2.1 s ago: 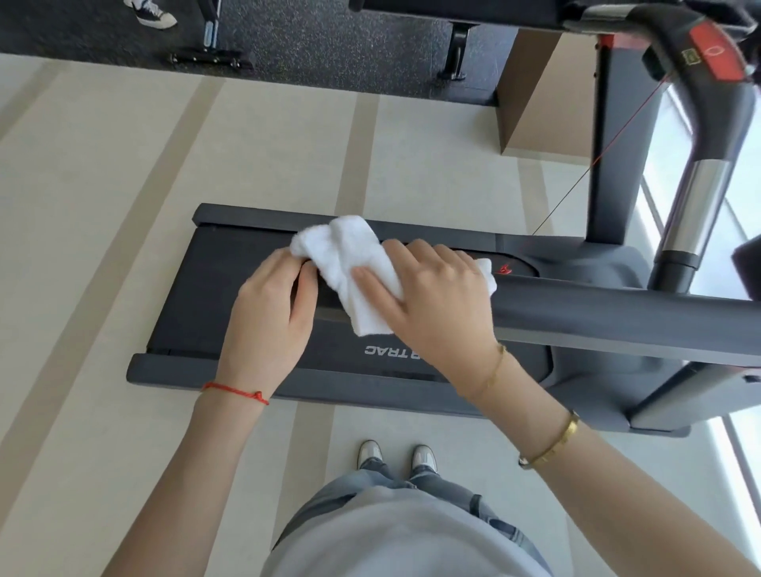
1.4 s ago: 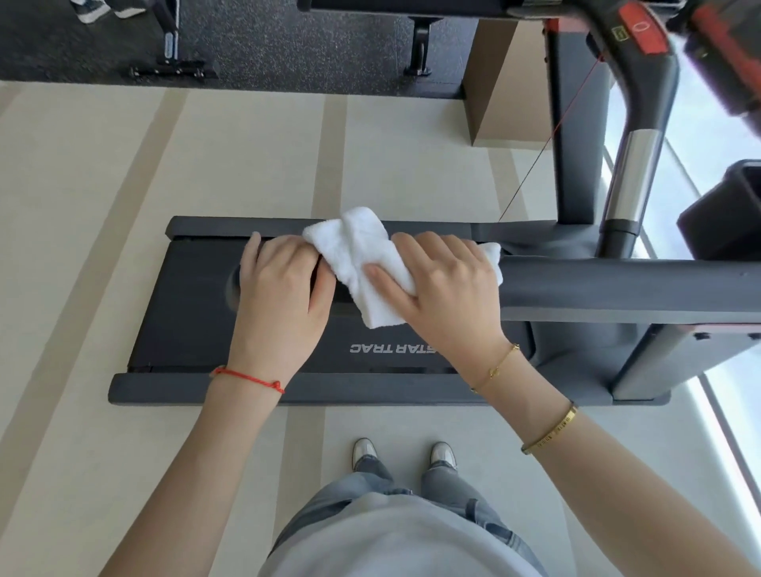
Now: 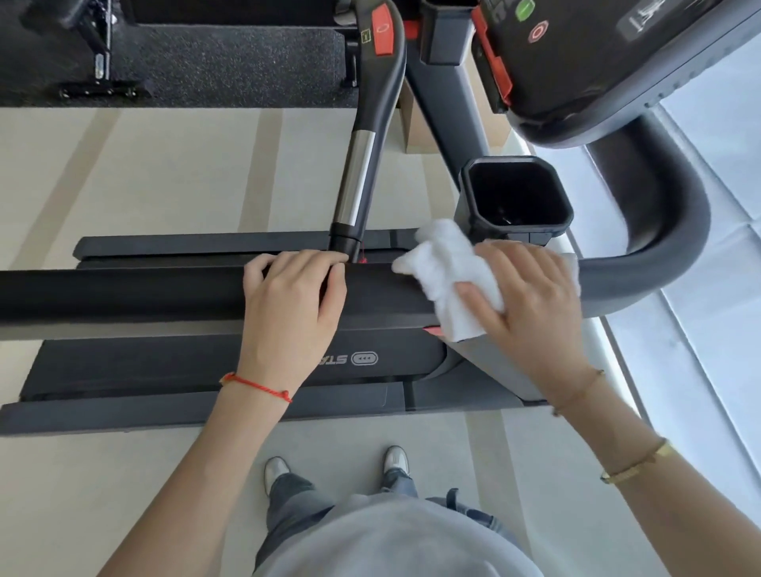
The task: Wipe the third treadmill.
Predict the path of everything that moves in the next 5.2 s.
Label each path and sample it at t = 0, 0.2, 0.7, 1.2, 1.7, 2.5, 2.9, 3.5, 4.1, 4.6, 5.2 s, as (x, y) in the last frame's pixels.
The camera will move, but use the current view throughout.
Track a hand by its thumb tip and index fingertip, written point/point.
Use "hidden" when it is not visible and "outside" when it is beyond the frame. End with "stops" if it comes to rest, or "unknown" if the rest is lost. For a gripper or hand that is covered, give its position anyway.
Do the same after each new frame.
white cloth: (466, 280) (417, 277) (547, 212) (531, 197) (527, 191) (504, 189) (493, 191) (521, 189) (485, 195) (501, 191) (524, 191)
left hand: (333, 264)/(342, 264) (330, 265)/(337, 272) (394, 247)/(401, 244) (469, 201)/(460, 185) (480, 193)/(461, 164) stops
right hand: (462, 273)/(478, 253) (417, 262)/(432, 259) (568, 214)/(567, 221) (537, 197)/(553, 160) (534, 190)/(540, 143) (505, 184)/(490, 146) (492, 180)/(475, 144) (529, 177)/(532, 146) (484, 187)/(466, 152) (501, 178)/(486, 148) (529, 182)/(540, 165)

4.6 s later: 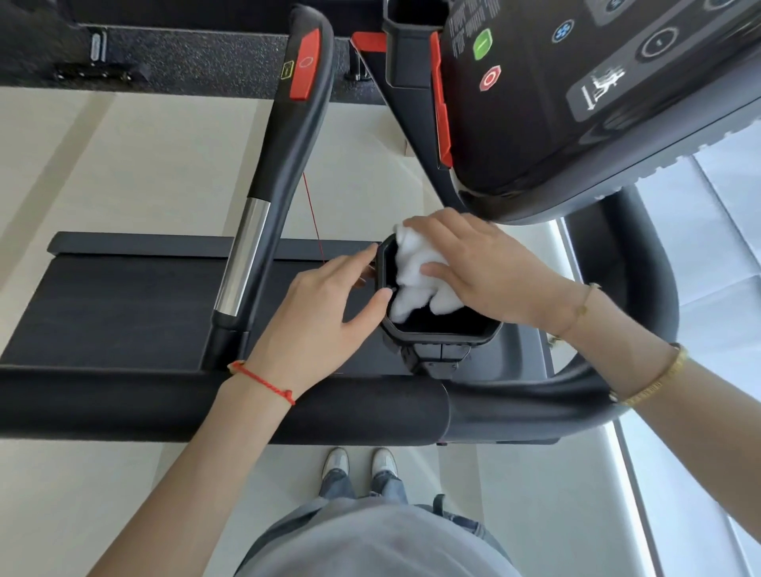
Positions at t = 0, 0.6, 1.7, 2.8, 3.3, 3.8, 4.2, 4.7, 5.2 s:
white cloth: (423, 274) (455, 271) (447, 272) (409, 272) (444, 270) (465, 282) (451, 361) (460, 348) (426, 347)
left hand: (385, 290)/(378, 243) (386, 289)/(380, 241) (385, 296)/(376, 249) (381, 297)/(375, 252) (387, 292)/(378, 247) (386, 297)/(383, 250) (357, 304)/(372, 271) (350, 310)/(363, 278) (343, 304)/(357, 271)
right hand: (421, 260)/(410, 218) (457, 265)/(479, 239) (452, 264)/(447, 212) (415, 266)/(397, 215) (449, 265)/(439, 213) (471, 282)/(488, 250) (462, 357)/(451, 297) (459, 351)/(465, 323) (430, 347)/(434, 307)

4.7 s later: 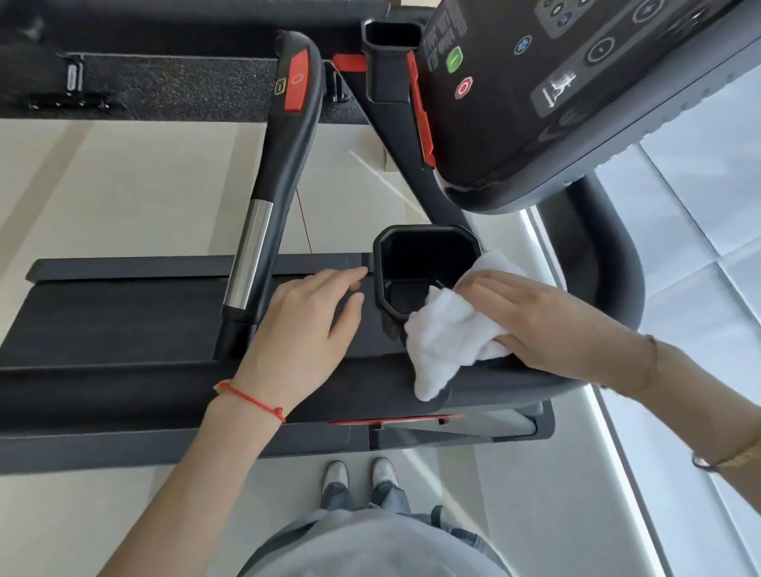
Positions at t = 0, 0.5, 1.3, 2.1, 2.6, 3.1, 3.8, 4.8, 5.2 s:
white cloth: (458, 325) (426, 326) (374, 265) (419, 282) (411, 263) (415, 262) (464, 277) (420, 342) (420, 388)
left hand: (355, 297)/(365, 269) (349, 291)/(359, 262) (293, 284)/(315, 253) (355, 280)/(364, 255) (384, 278)/(378, 243) (388, 278)/(375, 240) (386, 278)/(374, 236) (347, 318)/(354, 289) (311, 350)/(321, 326)
right hand: (458, 325)/(460, 304) (430, 325)/(431, 290) (354, 244)/(384, 248) (405, 290)/(436, 255) (397, 264)/(386, 221) (404, 255)/(397, 212) (460, 272)/(479, 265) (410, 337)/(436, 322) (393, 422)/(389, 341)

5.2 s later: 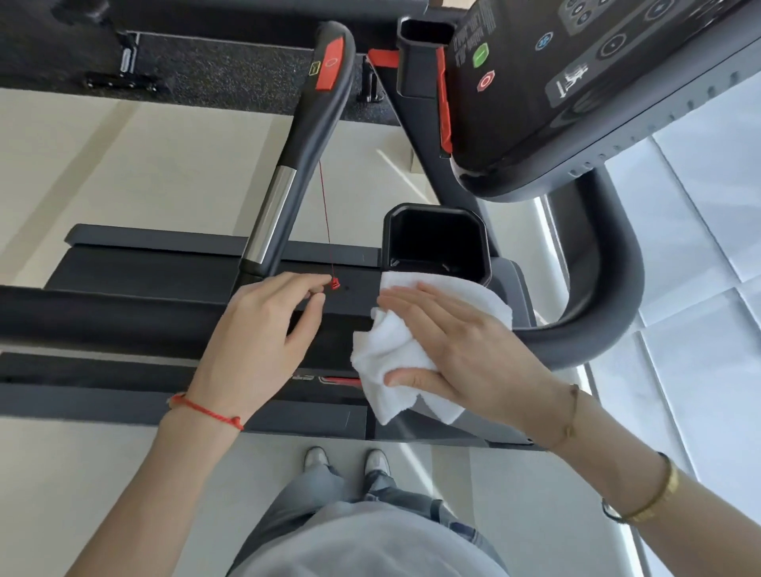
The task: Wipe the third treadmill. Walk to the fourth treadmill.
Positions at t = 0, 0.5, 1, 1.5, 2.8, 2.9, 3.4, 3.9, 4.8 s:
white cloth: (414, 345) (241, 333) outside outside outside outside outside outside outside
left hand: (318, 301)/(329, 283) (155, 300)/(170, 299) outside outside outside outside outside outside outside
right hand: (385, 370)/(390, 302) (189, 331)/(251, 303) outside outside outside outside outside outside outside

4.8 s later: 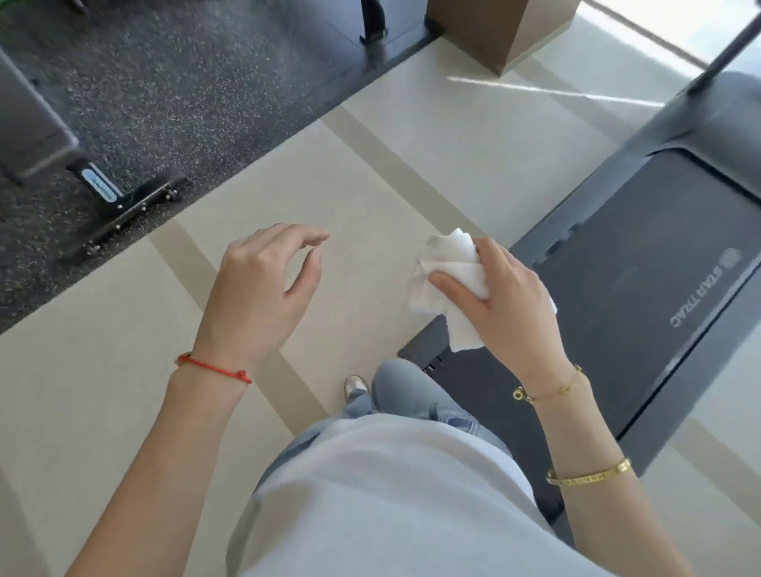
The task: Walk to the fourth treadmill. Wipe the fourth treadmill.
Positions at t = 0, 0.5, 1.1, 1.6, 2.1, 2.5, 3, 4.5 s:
white cloth: (458, 288) (464, 160) outside outside outside outside outside outside
left hand: (312, 252)/(321, 240) (372, 97)/(384, 93) outside outside outside outside outside outside
right hand: (437, 272)/(462, 256) (450, 135)/(476, 143) outside outside outside outside outside outside

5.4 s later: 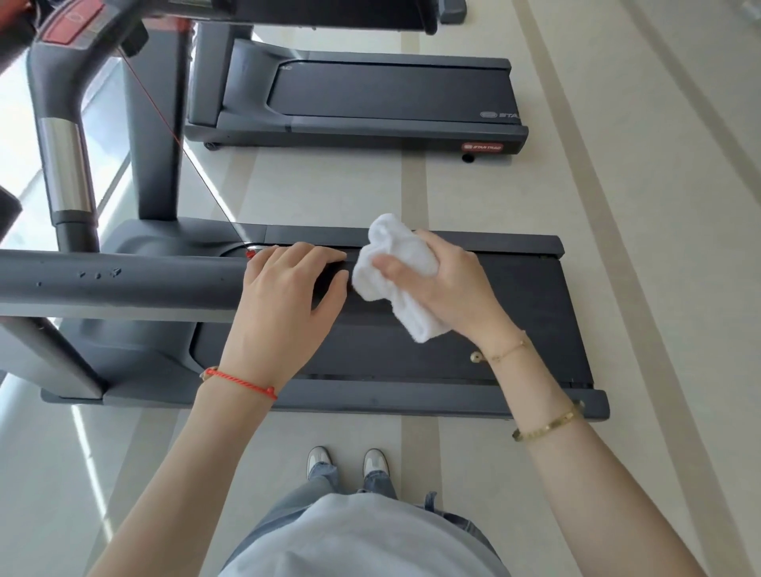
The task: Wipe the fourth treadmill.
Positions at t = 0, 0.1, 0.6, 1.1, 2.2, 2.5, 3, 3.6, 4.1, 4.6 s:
white cloth: (398, 276) (423, 271) (424, 270) (361, 277) (4, 265) (68, 261) (92, 261) outside outside outside
left hand: (337, 273)/(337, 262) (337, 273)/(339, 261) (334, 275)/(336, 260) (251, 266)/(261, 247) outside outside outside outside outside outside
right hand: (374, 254)/(393, 264) (404, 244)/(404, 261) (408, 238)/(405, 261) (331, 272)/(370, 243) outside/(4, 224) (37, 237)/(73, 235) (58, 233)/(102, 232) outside outside outside

